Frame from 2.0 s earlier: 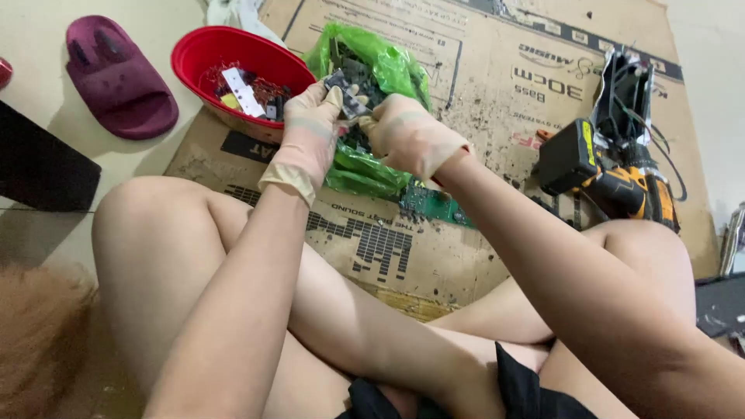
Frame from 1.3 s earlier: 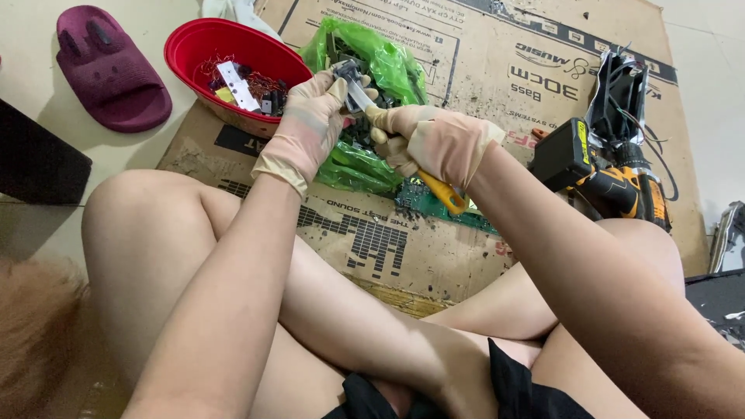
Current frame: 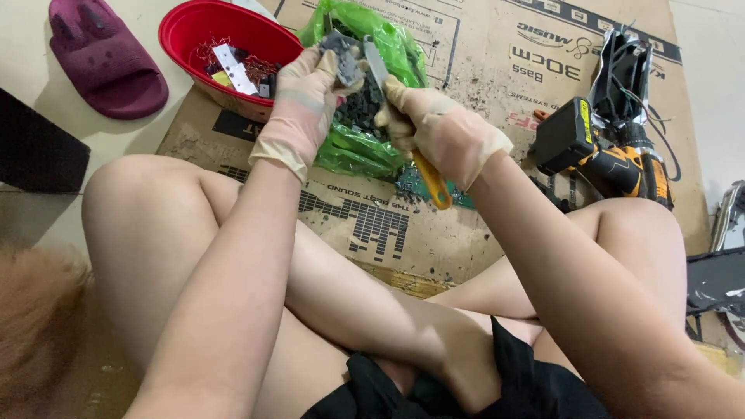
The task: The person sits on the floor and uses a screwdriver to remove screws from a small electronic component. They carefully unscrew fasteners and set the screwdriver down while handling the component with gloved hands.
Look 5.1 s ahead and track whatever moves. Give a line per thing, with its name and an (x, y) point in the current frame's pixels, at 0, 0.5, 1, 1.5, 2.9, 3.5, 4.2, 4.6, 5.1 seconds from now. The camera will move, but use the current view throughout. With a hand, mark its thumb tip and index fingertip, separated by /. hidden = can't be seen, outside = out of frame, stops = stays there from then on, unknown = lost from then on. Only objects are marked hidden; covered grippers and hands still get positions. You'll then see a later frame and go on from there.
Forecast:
small metal electronic component: (341, 58) (347, 57) (354, 61) (354, 65) (352, 69) (351, 68) (337, 59) (361, 84) (369, 92)
knife with yellow handle: (393, 107) (395, 89) (393, 87) (392, 89) (376, 95) (381, 100) (431, 104) (433, 95) (402, 77)
left hand: (331, 46)/(346, 42) (338, 50)/(347, 39) (345, 51)/(349, 43) (348, 55)/(352, 49) (345, 67)/(352, 60) (346, 59)/(351, 49) (315, 54)/(334, 44) (361, 97)/(375, 78) (383, 94)/(379, 110)
right hand: (389, 81)/(391, 124) (393, 87)/(400, 112) (391, 88)/(397, 112) (389, 91)/(396, 119) (371, 106)/(379, 119) (380, 103)/(387, 126) (420, 85)/(409, 119) (413, 93)/(411, 112) (380, 82)/(384, 93)

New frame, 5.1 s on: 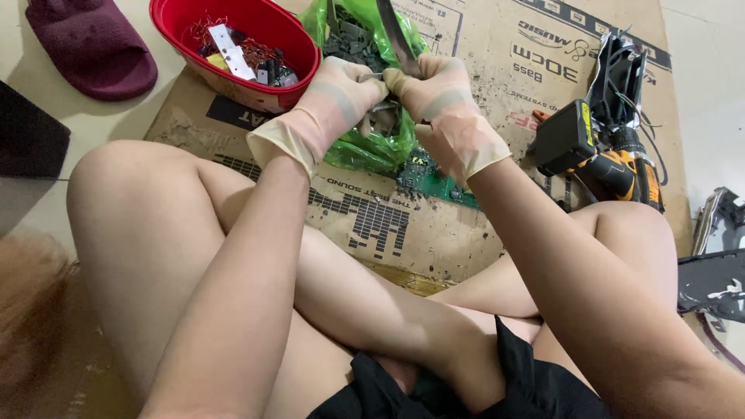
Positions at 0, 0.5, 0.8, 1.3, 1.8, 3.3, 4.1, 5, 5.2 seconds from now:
small metal electronic component: (375, 81) (356, 45) (349, 45) (344, 55) (344, 52) (333, 51) (328, 51) (335, 49) (336, 53)
knife with yellow handle: (410, 68) (418, 54) (373, 68) (367, 65) (366, 62) (354, 57) (352, 57) (399, 100) (387, 64)
left hand: (390, 84)/(384, 101) (382, 41)/(387, 73) (336, 29)/(364, 72) (339, 39)/(357, 68) (336, 42)/(355, 55) (325, 36)/(346, 56) (317, 34)/(347, 55) (325, 30)/(353, 86) (325, 34)/(352, 82)
right hand: (388, 71)/(391, 84) (407, 35)/(393, 62) (388, 65)/(377, 93) (365, 79)/(357, 53) (369, 72)/(360, 59) (355, 70)/(348, 57) (351, 69)/(338, 60) (381, 105)/(388, 111) (372, 51)/(362, 81)

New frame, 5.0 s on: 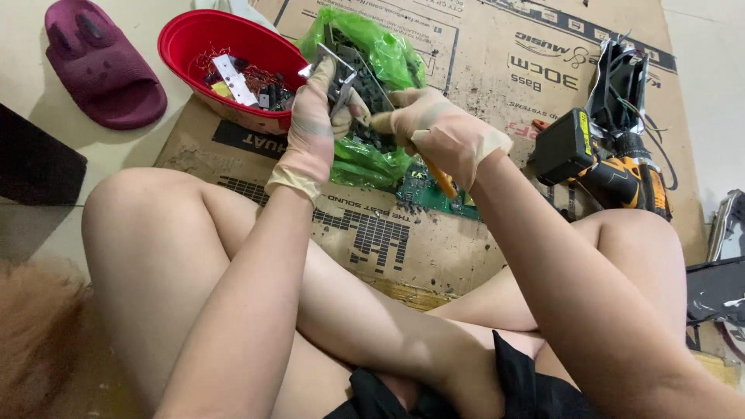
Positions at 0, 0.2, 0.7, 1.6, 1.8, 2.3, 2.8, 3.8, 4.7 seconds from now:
small metal electronic component: (334, 74) (336, 78) (344, 90) (344, 87) (346, 86) (327, 69) (337, 77) (390, 157) (393, 159)
knife with yellow handle: (398, 119) (383, 87) (363, 86) (360, 82) (363, 79) (411, 99) (427, 125) (436, 192) (445, 188)
left hand: (324, 57)/(353, 108) (324, 61)/(352, 104) (340, 73)/(358, 97) (335, 63)/(357, 83) (335, 65)/(357, 88) (339, 58)/(358, 89) (343, 74)/(352, 97) (400, 180)/(396, 153) (404, 193)/(406, 166)
right hand: (380, 124)/(388, 130) (368, 76)/(360, 103) (361, 80)/(365, 119) (364, 80)/(370, 121) (369, 78)/(372, 111) (384, 87)/(385, 112) (419, 113)/(396, 131) (439, 196)/(439, 207) (448, 188)/(441, 205)

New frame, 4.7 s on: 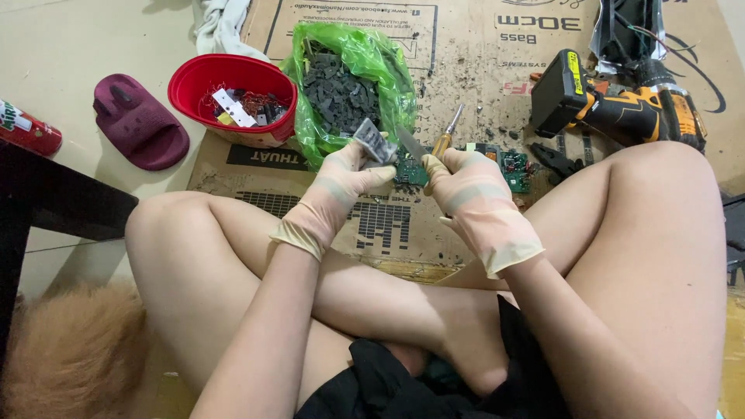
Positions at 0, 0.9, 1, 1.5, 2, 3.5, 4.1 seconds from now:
small metal electronic component: (375, 142) (365, 161) (359, 160) (375, 157) (408, 155) (395, 166) (397, 165)
knife with yellow handle: (424, 157) (422, 153) (423, 152) (418, 166) (423, 168) (422, 167) (429, 176)
left hand: (391, 171)/(391, 147) (382, 173)/(385, 168) (376, 172)/(381, 169) (391, 170)/(397, 166) (412, 171)/(416, 165) (398, 179)/(401, 180) (400, 177)/(403, 171)
right hand: (424, 156)/(425, 175) (422, 153)/(431, 169) (423, 153)/(430, 167) (416, 168)/(425, 191) (418, 168)/(431, 190) (414, 166)/(435, 170) (416, 178)/(436, 189)

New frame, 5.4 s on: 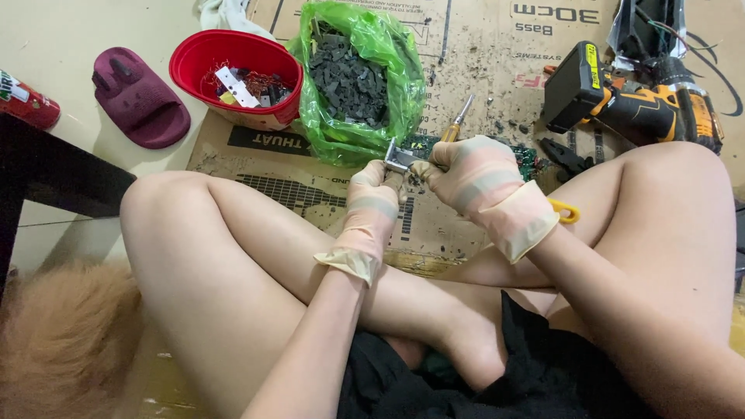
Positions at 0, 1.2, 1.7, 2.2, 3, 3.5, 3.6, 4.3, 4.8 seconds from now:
left hand: (402, 172)/(404, 174) (405, 172)/(409, 175) (404, 174)/(408, 174) (412, 181)/(419, 179) (404, 172)/(407, 169) (409, 178)/(414, 173) (409, 175)/(412, 172) (409, 173)/(413, 171) (411, 179)/(418, 179)
right hand: (417, 168)/(439, 173) (418, 172)/(435, 169) (418, 168)/(437, 167) (440, 169)/(453, 162) (419, 175)/(438, 187) (426, 175)/(445, 189) (422, 175)/(446, 189) (422, 165)/(443, 162) (432, 174)/(445, 169)

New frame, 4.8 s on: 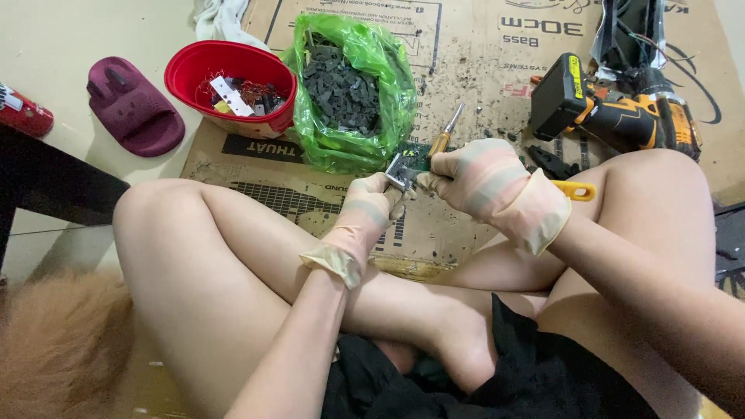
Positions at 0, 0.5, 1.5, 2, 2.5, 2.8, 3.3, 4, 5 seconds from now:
small metal electronic component: (400, 172) (405, 185) (357, 157) (365, 156) (371, 156) (375, 157) stops
knife with yellow handle: (431, 177) (431, 183) (454, 138) (467, 134) (455, 142) (453, 135) (436, 152) (421, 173) (426, 170)
left hand: (404, 187)/(411, 186) (404, 202)/(407, 203) (365, 167)/(370, 170) (369, 168)/(374, 169) (372, 168)/(378, 170) (377, 170)/(381, 173) stops
right hand: (424, 182)/(437, 176) (435, 189)/(445, 182) (442, 126)/(434, 132) (464, 118)/(453, 121) (445, 142)/(440, 133) (442, 138)/(431, 128) (435, 151)/(446, 170) (410, 173)/(443, 185) (417, 168)/(444, 176)

